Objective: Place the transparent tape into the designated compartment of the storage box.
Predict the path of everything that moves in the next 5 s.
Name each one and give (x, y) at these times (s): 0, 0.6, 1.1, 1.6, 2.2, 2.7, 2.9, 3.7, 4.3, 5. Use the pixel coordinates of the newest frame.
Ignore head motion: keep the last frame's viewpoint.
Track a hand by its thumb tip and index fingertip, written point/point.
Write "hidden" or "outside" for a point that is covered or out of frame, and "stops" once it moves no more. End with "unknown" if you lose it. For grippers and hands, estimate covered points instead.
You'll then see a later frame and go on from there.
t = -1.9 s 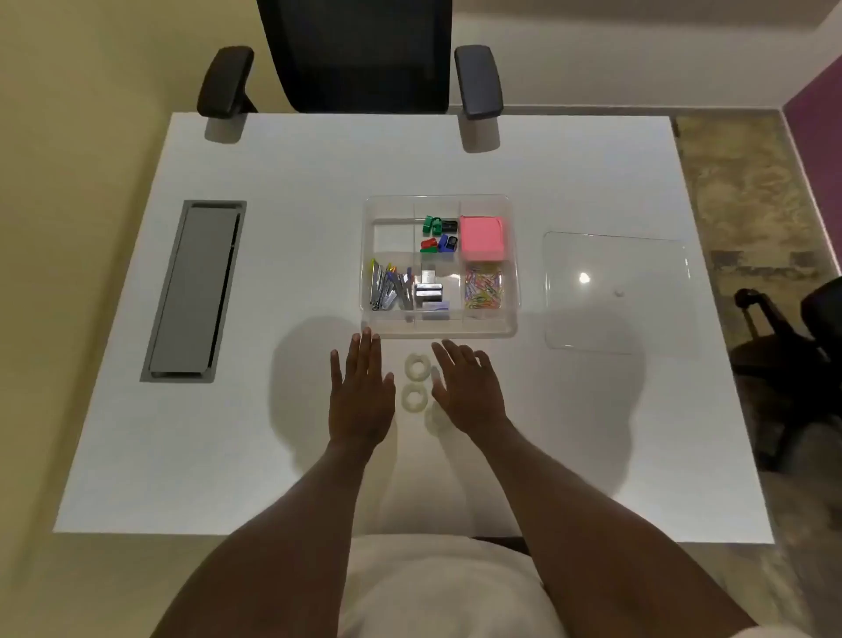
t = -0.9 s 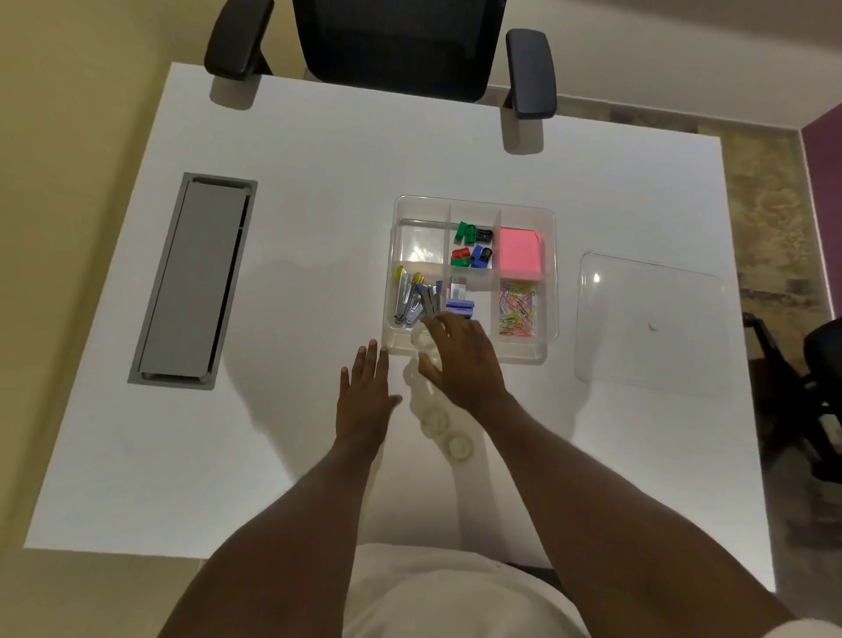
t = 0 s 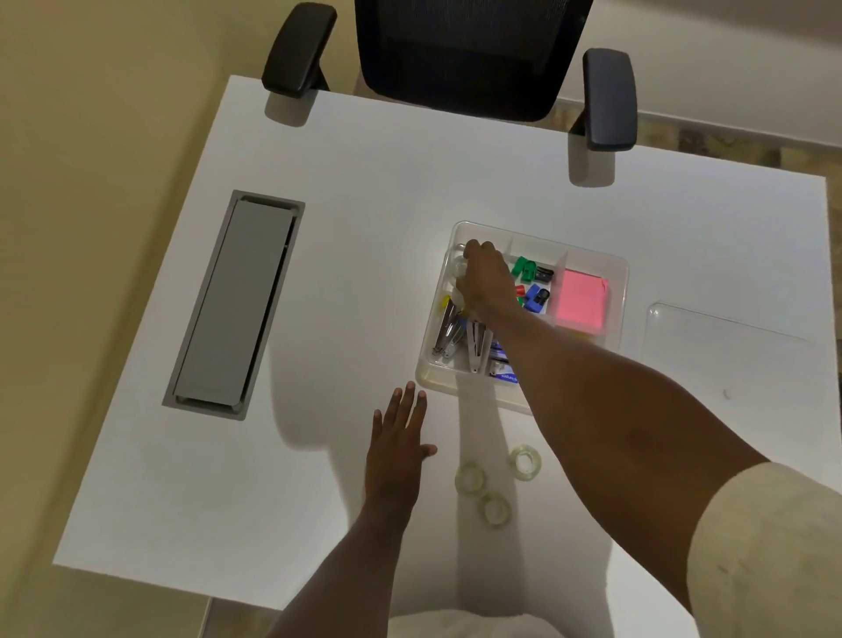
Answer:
transparent tape roll: (524, 462) (524, 462) (524, 462) (525, 466) (514, 467) (500, 300) (488, 269) (479, 276) (486, 281) (486, 281)
left hand: (433, 444)/(418, 391) (433, 442)/(417, 391) (434, 446)/(418, 392) (435, 455)/(418, 395) (435, 459)/(418, 396) (435, 457)/(421, 393) (435, 457)/(421, 394) (435, 457)/(420, 393) (439, 468)/(423, 404) (439, 454)/(420, 399)
right hand: (471, 279)/(470, 257) (486, 278)/(470, 254) (494, 386)/(492, 368) (518, 484)/(535, 447) (509, 475)/(520, 441) (498, 322)/(507, 290) (488, 287)/(495, 260) (500, 295)/(491, 276) (487, 429)/(483, 414) (459, 484)/(466, 446)

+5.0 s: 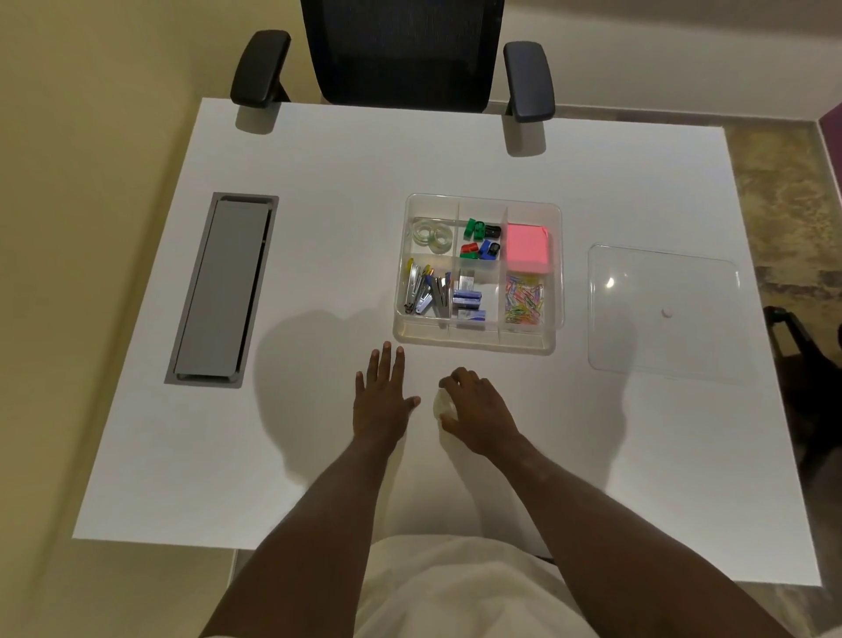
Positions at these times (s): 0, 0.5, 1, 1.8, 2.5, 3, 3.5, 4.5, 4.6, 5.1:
transparent tape roll: (445, 403) (436, 270) (421, 240) (421, 254) stops
transparent tape roll: (475, 439) (475, 439) (475, 439) (475, 439) (474, 437) (473, 436) (460, 285) (438, 248) stops
left hand: (420, 395)/(397, 348) (416, 386)/(401, 350) (419, 386)/(402, 347) (419, 387)/(402, 348) (420, 386)/(405, 347) (420, 386)/(405, 348) (420, 388)/(405, 350) (419, 396)/(401, 358) (406, 384)/(394, 358) (406, 271)/(404, 248)
right hand: (439, 414)/(442, 382) (427, 284)/(437, 255) (414, 243)/(433, 221) (424, 263)/(431, 249) (450, 416)/(455, 393) (476, 448)/(474, 418) (452, 299)/(460, 265) (445, 244)/(451, 233) (450, 248)/(453, 237) (451, 255)/(451, 233)

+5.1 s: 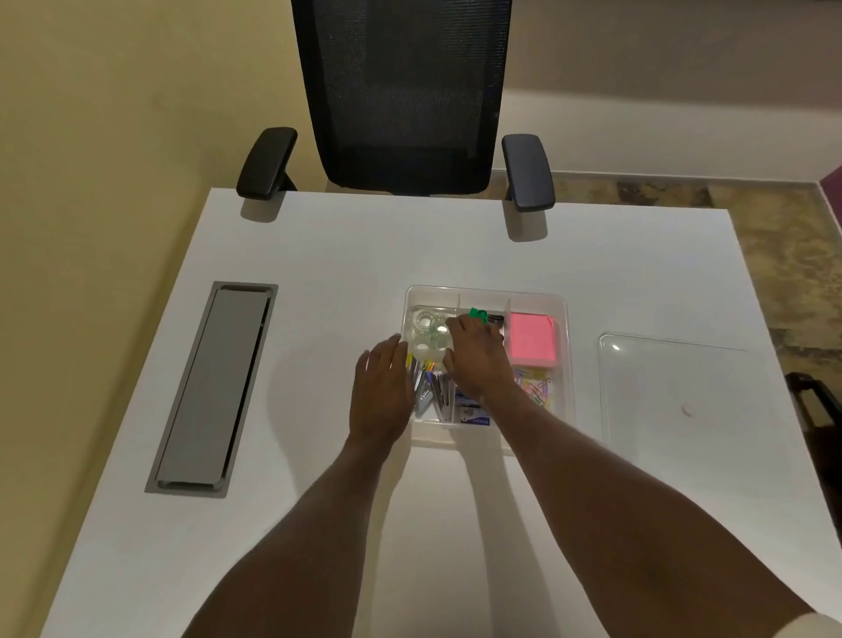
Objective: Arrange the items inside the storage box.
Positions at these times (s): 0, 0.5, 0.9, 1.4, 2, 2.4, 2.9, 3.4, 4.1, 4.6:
transparent tape roll: (422, 320) (424, 322) (428, 314) (441, 314) stops
transparent tape roll: (420, 349) hidden hidden hidden (429, 343) (433, 341) (437, 342) stops
left hand: (404, 373)/(402, 347) (418, 330)/(416, 323) (428, 322)/(423, 316) (431, 319)/(427, 315) (413, 335)/(414, 329) (429, 334)/(428, 332) (427, 337)/(426, 341) (436, 341)/(431, 349) (432, 342)/(432, 345) (420, 357)/(407, 341)
right hand: (452, 353)/(451, 330) (441, 339)/(447, 332) (441, 337)/(448, 328) (441, 330)/(449, 319) (454, 347)/(458, 337) (441, 353)/(449, 354) (440, 356)/(444, 346) (437, 360)/(443, 343) (446, 390)/(450, 347) (455, 377)/(464, 350)

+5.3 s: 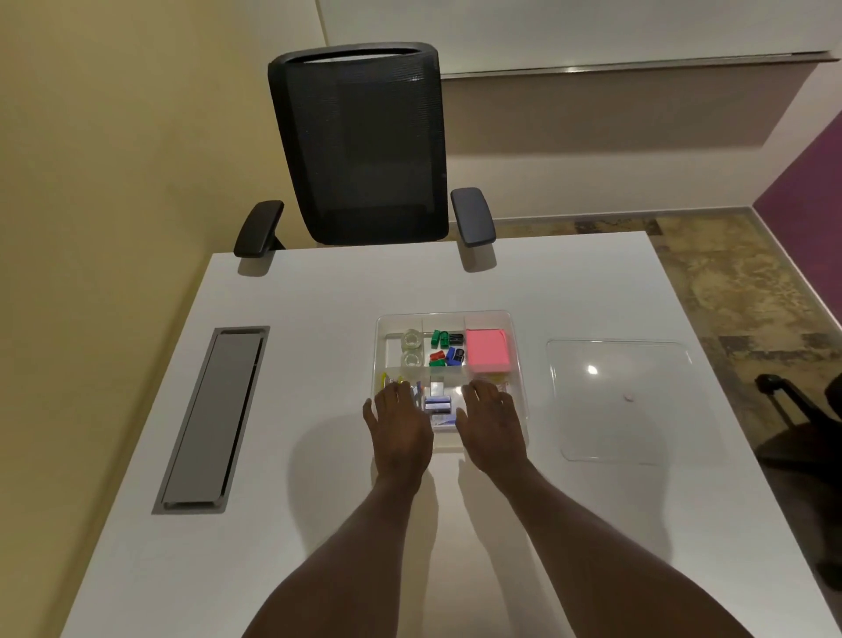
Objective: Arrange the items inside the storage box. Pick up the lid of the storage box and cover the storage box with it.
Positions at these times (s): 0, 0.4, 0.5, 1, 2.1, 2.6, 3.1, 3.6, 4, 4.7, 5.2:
clear plastic lid: (628, 397) (628, 397) (628, 397) (628, 397) (627, 399) (640, 365) (569, 330) (473, 318) (445, 328) (449, 355) (447, 365)
left hand: (420, 418)/(408, 395) (490, 442)/(477, 416) (521, 447)/(505, 419) (591, 425)/(581, 397) (574, 392)/(551, 385) (551, 355)/(551, 345) (468, 335)/(479, 333) (371, 331)/(368, 324) (347, 333)/(347, 328) (376, 356)/(372, 351) (375, 372)/(373, 380)
right hand: (468, 434)/(473, 411) (561, 435)/(564, 419) (589, 435)/(591, 419) (674, 415)/(680, 399) (684, 388)/(705, 385) (733, 361)/(728, 352) (680, 318)/(665, 313) (589, 304)/(571, 295) (553, 300)/(550, 301) (526, 342)/(528, 344) (516, 355)/(520, 355)

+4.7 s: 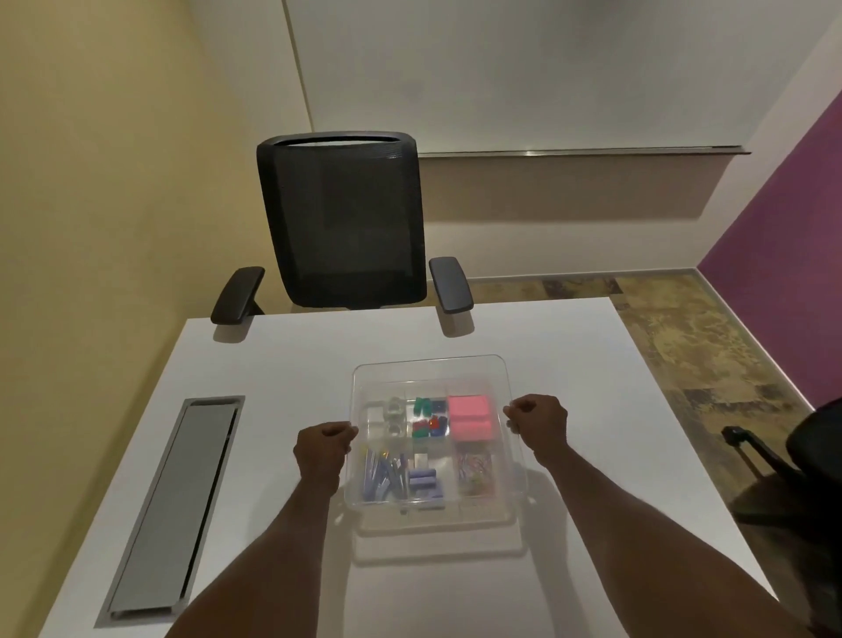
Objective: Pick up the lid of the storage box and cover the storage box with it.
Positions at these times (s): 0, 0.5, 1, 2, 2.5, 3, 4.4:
left hand: (359, 431)/(355, 426) (357, 446)/(355, 455) (358, 443)/(357, 442) (457, 403)/(450, 372) (395, 395)/(376, 374) (385, 407)/(365, 383) (391, 441)/(370, 414)
right hand: (508, 412)/(510, 414) (498, 424)/(502, 423) (498, 423)/(500, 423) (463, 399)/(478, 377) (467, 405)/(479, 386) (466, 409)/(478, 388) (469, 435)/(479, 409)

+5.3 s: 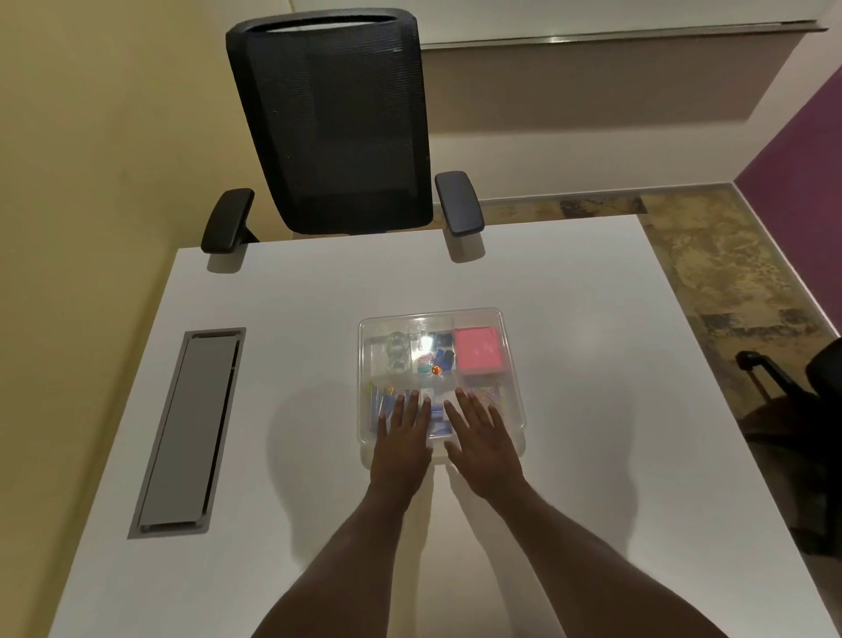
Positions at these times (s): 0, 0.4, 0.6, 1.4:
clear plastic lid: (437, 372) (435, 357) (435, 339) (436, 320)
clear compartment storage box: (438, 384) (437, 370) (436, 352) (437, 335)
left hand: (436, 440)/(425, 397) (428, 417)/(423, 377) (426, 398)/(423, 359) (437, 378)/(424, 347)
right hand: (444, 447)/(450, 409) (443, 433)/(445, 395) (442, 416)/(444, 378) (442, 381)/(446, 358)

